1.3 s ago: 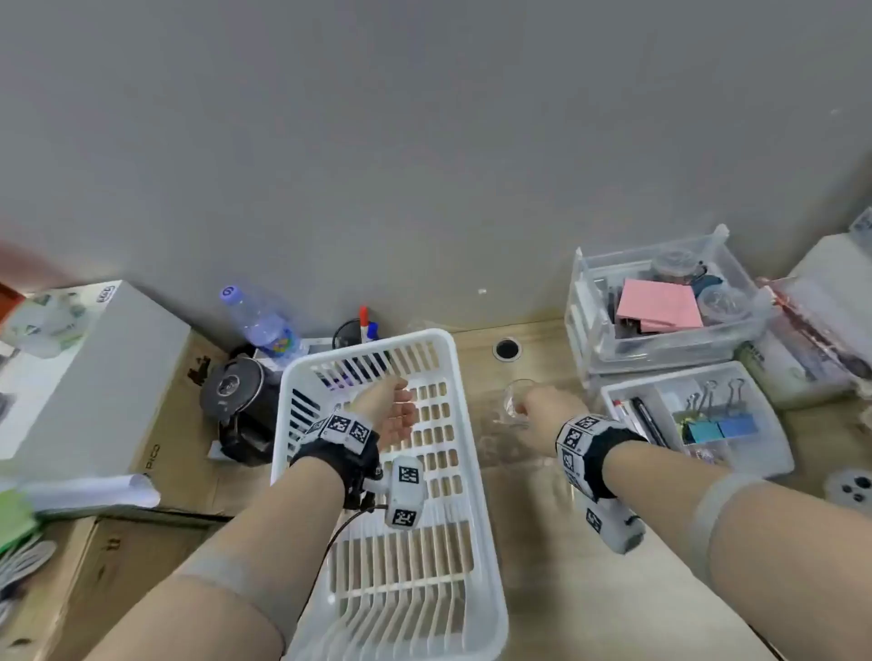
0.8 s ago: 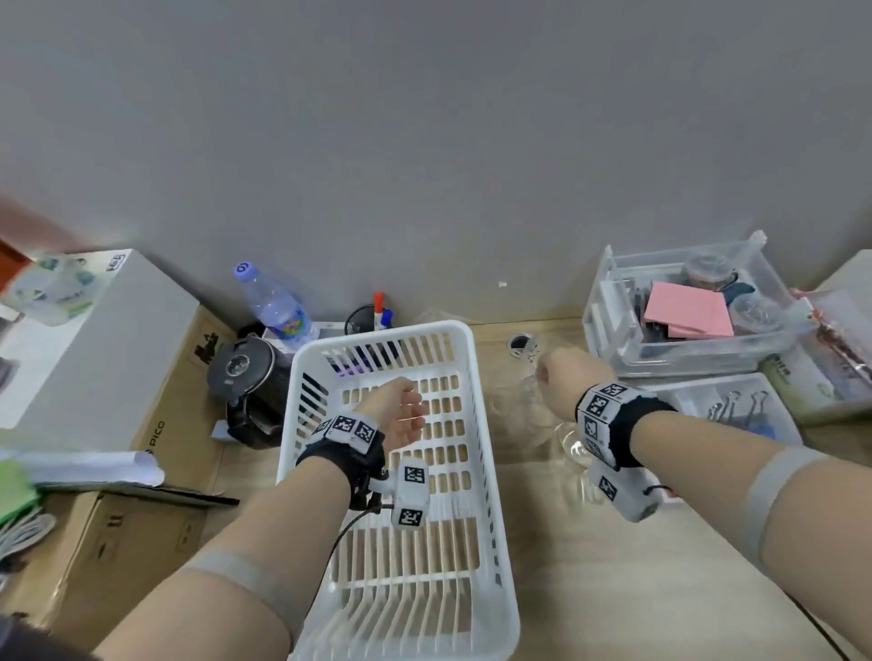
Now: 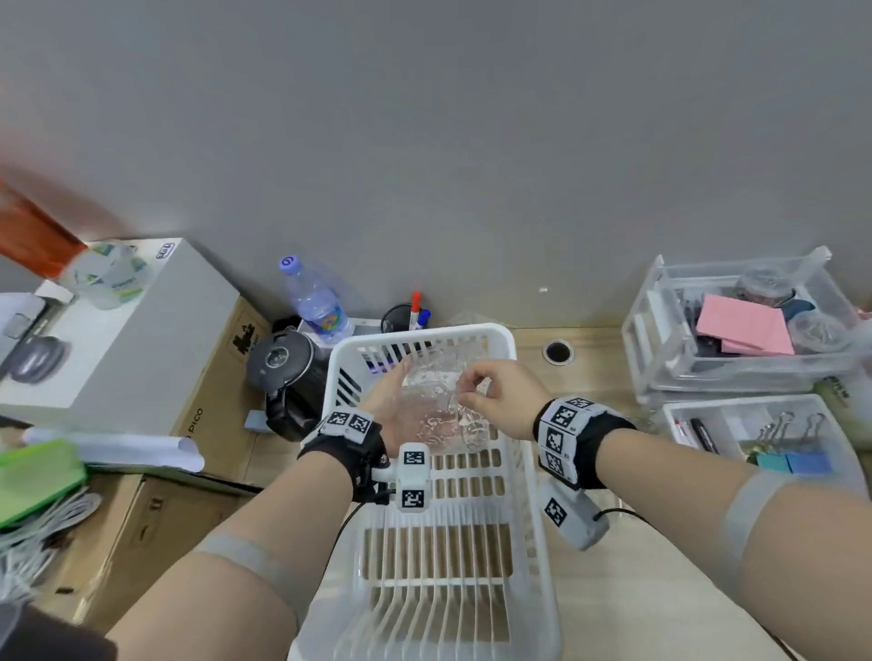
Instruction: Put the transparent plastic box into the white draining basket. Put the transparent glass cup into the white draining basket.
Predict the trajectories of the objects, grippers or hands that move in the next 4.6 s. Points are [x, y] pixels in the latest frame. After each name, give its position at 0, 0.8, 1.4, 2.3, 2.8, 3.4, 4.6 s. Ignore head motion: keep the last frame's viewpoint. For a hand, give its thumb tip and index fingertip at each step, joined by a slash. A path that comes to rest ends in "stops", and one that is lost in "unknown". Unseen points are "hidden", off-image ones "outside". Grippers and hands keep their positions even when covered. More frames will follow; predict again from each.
transparent plastic box: [443, 401] [406, 402] [421, 384] [407, 385] [404, 388] [423, 379] [399, 385]
transparent glass cup: [617, 484] [617, 484] [617, 484] [617, 484] [617, 484] [623, 462] [381, 468]
left hand: [420, 356]/[448, 389] [428, 364]/[394, 351] [395, 368]/[391, 358] [380, 408]/[374, 365] [365, 420]/[370, 359] [417, 391]/[405, 361] [405, 435]/[372, 434]
right hand: [460, 393]/[460, 397] [421, 394]/[429, 377] [426, 397]/[441, 413] [432, 394]/[438, 389] [497, 343]/[495, 329] [604, 485]/[633, 431] [447, 419]/[448, 421]

